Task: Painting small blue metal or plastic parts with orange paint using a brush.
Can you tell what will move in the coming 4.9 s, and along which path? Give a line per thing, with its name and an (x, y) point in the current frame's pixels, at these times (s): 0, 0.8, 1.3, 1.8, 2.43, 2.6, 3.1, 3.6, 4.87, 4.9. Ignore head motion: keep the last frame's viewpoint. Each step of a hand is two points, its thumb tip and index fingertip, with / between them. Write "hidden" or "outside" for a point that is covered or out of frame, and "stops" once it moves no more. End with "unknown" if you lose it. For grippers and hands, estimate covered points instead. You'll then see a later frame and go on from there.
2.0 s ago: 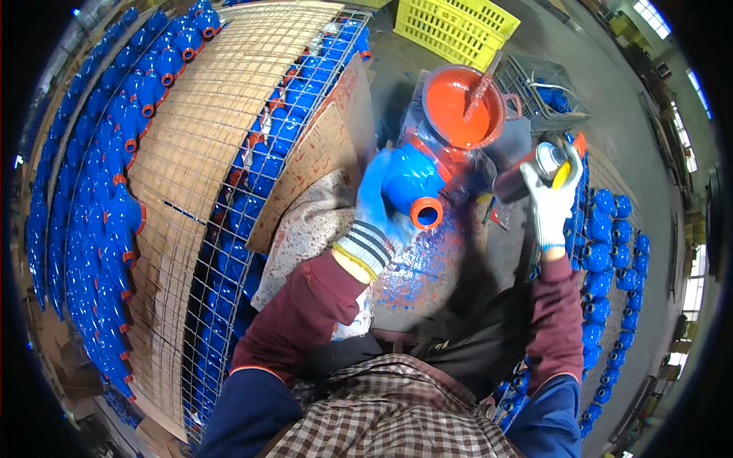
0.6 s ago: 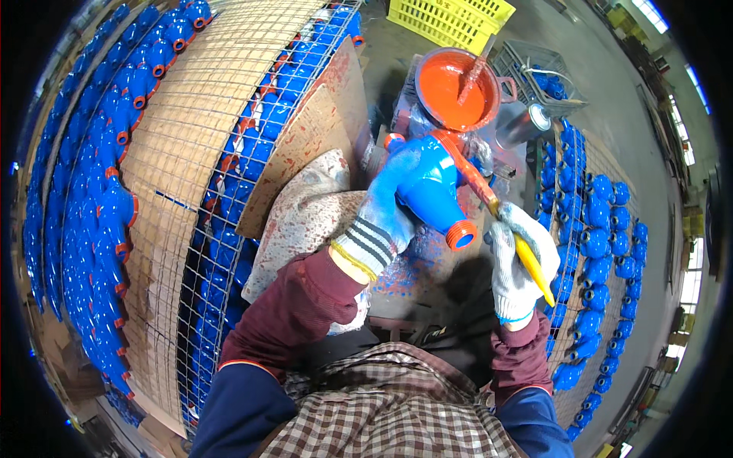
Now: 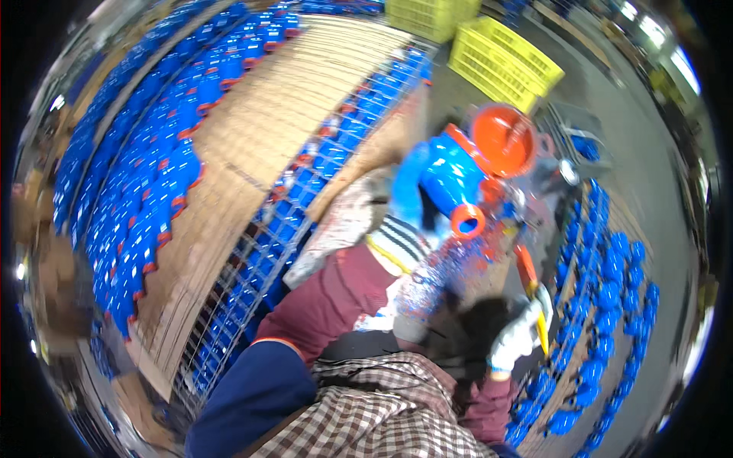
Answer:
blue valve body with orange rims: (454, 177) (325, 190) (321, 195) (339, 217) (174, 317) (156, 326) (145, 322) (147, 338) hidden hidden
yellow-handled paintbrush: (534, 295) (415, 339) (526, 323) (548, 326) (558, 296) (570, 291) (589, 272) (578, 245) (552, 334) (553, 339)
left hand: (418, 143)/(461, 157) (282, 176)/(312, 149) (339, 231)/(281, 180) (335, 242)/(319, 195) (183, 338)/(149, 321) (164, 345)/(133, 330) (152, 340)/(124, 321) (464, 331)/(464, 320) (565, 314)/(567, 338) (567, 316)/(569, 336)
right hand: (537, 303)/(543, 290) (412, 363)/(408, 364) (534, 343)/(543, 317) (563, 339)/(555, 315) (550, 305)/(571, 287) (570, 298)/(578, 283) (595, 283)/(590, 268) (571, 277)/(583, 272) (490, 419)/(512, 422) (494, 427)/(510, 432)

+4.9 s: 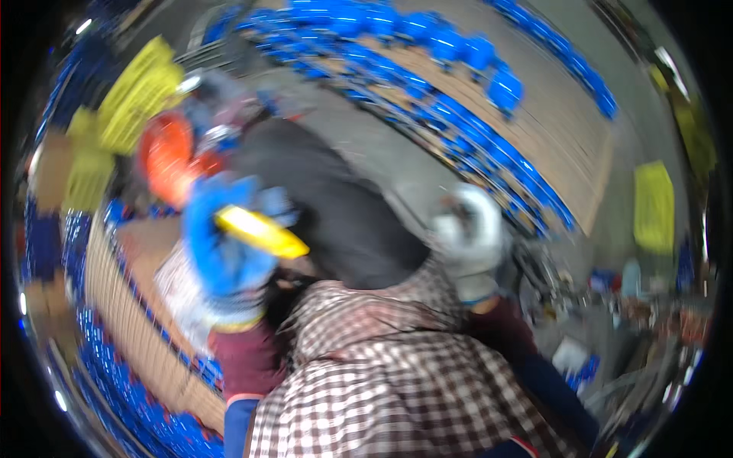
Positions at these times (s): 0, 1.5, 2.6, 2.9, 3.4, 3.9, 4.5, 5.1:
yellow-handled paintbrush: (223, 215) (153, 150) (124, 176) (112, 217) (108, 219) (109, 217) (153, 146) (180, 120)
grey plastic jug: hidden (180, 181) (166, 190) (201, 161) (215, 140) (219, 142) (199, 173) (407, 181)
left hand: (198, 197)/(223, 189) (173, 155)/(172, 151) (131, 166)/(137, 170) (105, 193)/(116, 198) (103, 194)/(109, 203) (103, 196)/(112, 200) (171, 147)/(170, 149) (205, 125)/(203, 97)
right hand: (442, 219)/(463, 195) (155, 152)/(162, 140) (136, 165)/(144, 156) (162, 142)/(171, 135) (171, 141)/(182, 130) (173, 146)/(185, 136) (180, 149)/(176, 135) (420, 160)/(429, 154)

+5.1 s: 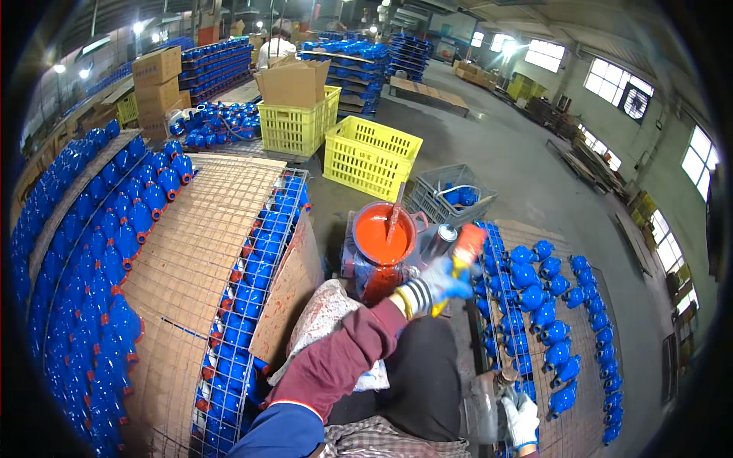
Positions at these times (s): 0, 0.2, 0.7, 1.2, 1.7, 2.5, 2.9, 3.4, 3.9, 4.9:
yellow-handled paintbrush: (458, 267) (407, 245) (385, 252) (378, 258) (357, 253) (338, 247) (337, 248) (338, 246) (334, 249) (307, 230)
grey plastic jug: (487, 406) (484, 439) hidden hidden hidden hidden hidden hidden hidden hidden
paint-covered stirring stick: (395, 213) (395, 213) (395, 213) (395, 213) (395, 213) (408, 241) (410, 240) (413, 244) (416, 236) (411, 243)
left hand: (472, 292)/(479, 274) (428, 259)/(429, 248) (404, 258)/(400, 254) (397, 263)/(395, 257) (374, 253)/(370, 251) (355, 244)/(350, 241) (353, 246)/(347, 241) (355, 243)/(349, 239) (350, 246)/(345, 243) (318, 227)/(317, 223)
right hand: (506, 401)/(510, 401) (486, 427)/(496, 431) (489, 448)/(494, 450) (493, 453)/(502, 450) (444, 250)/(452, 233) (427, 227)/(425, 237) (434, 231)/(435, 238) (435, 226)/(436, 233) (440, 222)/(440, 229) (434, 229)/(432, 227)

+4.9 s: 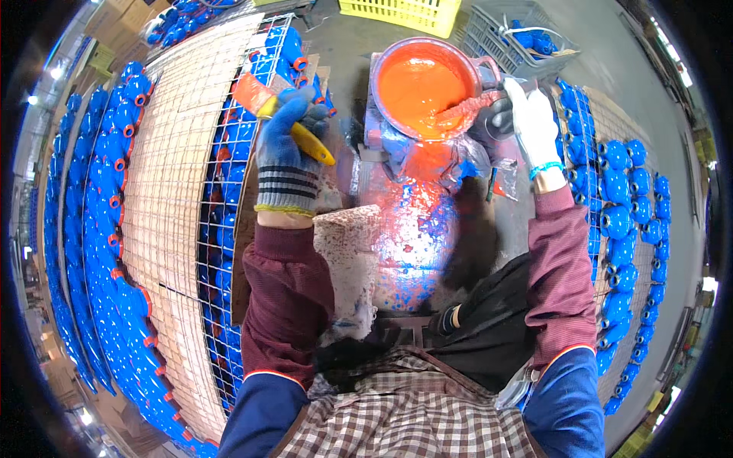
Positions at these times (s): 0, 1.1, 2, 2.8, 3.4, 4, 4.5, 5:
yellow-handled paintbrush: (278, 116) (303, 116) (315, 114) (320, 116) (316, 115) (323, 103) (359, 47) (390, 37)
paint-covered stirring stick: (472, 105) (480, 95) (481, 94) (455, 89) (456, 93) (466, 94) (470, 80) (464, 89)
left hand: (296, 105)/(296, 98) (327, 104)/(321, 93) (339, 106)/(336, 94) (343, 107)/(343, 96) (341, 106)/(338, 96) (352, 99)/(346, 92) (375, 53)/(371, 57) (403, 51)/(398, 53)
right hand: (510, 88)/(505, 82) (515, 75)/(517, 83) (521, 74)/(522, 73) (496, 81)/(509, 83) (503, 92)/(500, 70) (490, 85)/(506, 74) (478, 64)/(497, 61) (486, 67)/(486, 65)

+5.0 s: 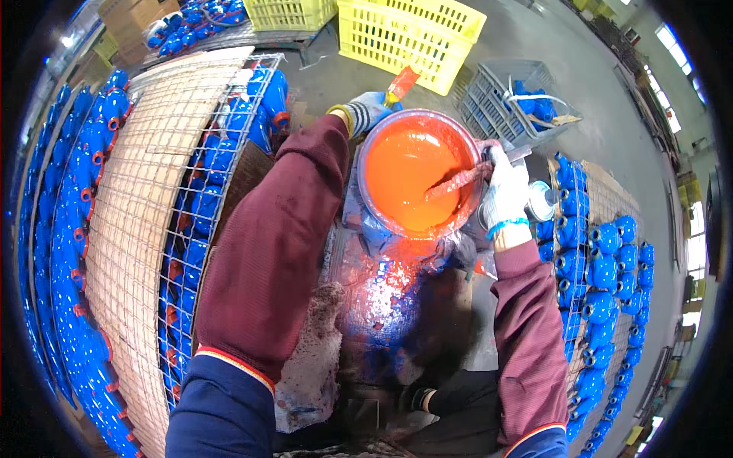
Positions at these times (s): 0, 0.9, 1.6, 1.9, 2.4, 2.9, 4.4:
yellow-handled paintbrush: (393, 96) (379, 100) (361, 98) (325, 71) (323, 126) (328, 143) (562, 455)
paint-covered stirring stick: (467, 176) (450, 176) (457, 165) (446, 149) (454, 147) stops
left hand: (404, 115)/(397, 115) (393, 115)/(387, 112) (381, 111)/(379, 112) (343, 78)/(340, 76) (350, 132)/(346, 129) (350, 154)/(348, 151) outside
right hand: (494, 149)/(494, 144) (490, 149)/(489, 137) (486, 130)/(490, 129) (472, 113)/(470, 102) (469, 152)/(489, 147) (479, 147)/(482, 141) (558, 453)/(568, 444)

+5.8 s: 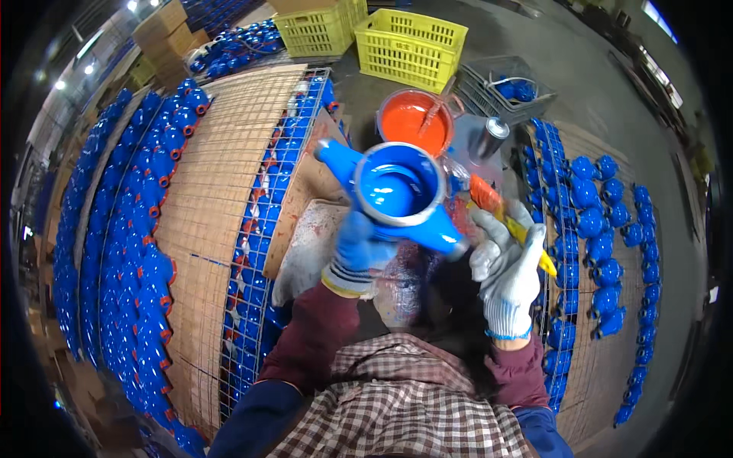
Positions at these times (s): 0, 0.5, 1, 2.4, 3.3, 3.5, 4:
yellow-handled paintbrush: (512, 224) (503, 173) (514, 127) (509, 125) (440, 151) (438, 151) (496, 208)
blue valve body with bare metal rims: (396, 195) (392, 219) (400, 212) (392, 209) (385, 208) (381, 208) (412, 254)
left hand: (354, 219)/(389, 170) (341, 184)/(379, 176) (353, 185)/(383, 177) (372, 194)/(379, 178) (333, 186)/(360, 169) (321, 184)/(367, 169) (419, 273)/(392, 216)
right hand: (544, 224)/(510, 202) (507, 168)/(503, 160) (479, 128)/(509, 117) (478, 135)/(499, 118) (439, 146)/(439, 149) (438, 148)/(443, 155) (495, 204)/(500, 194)

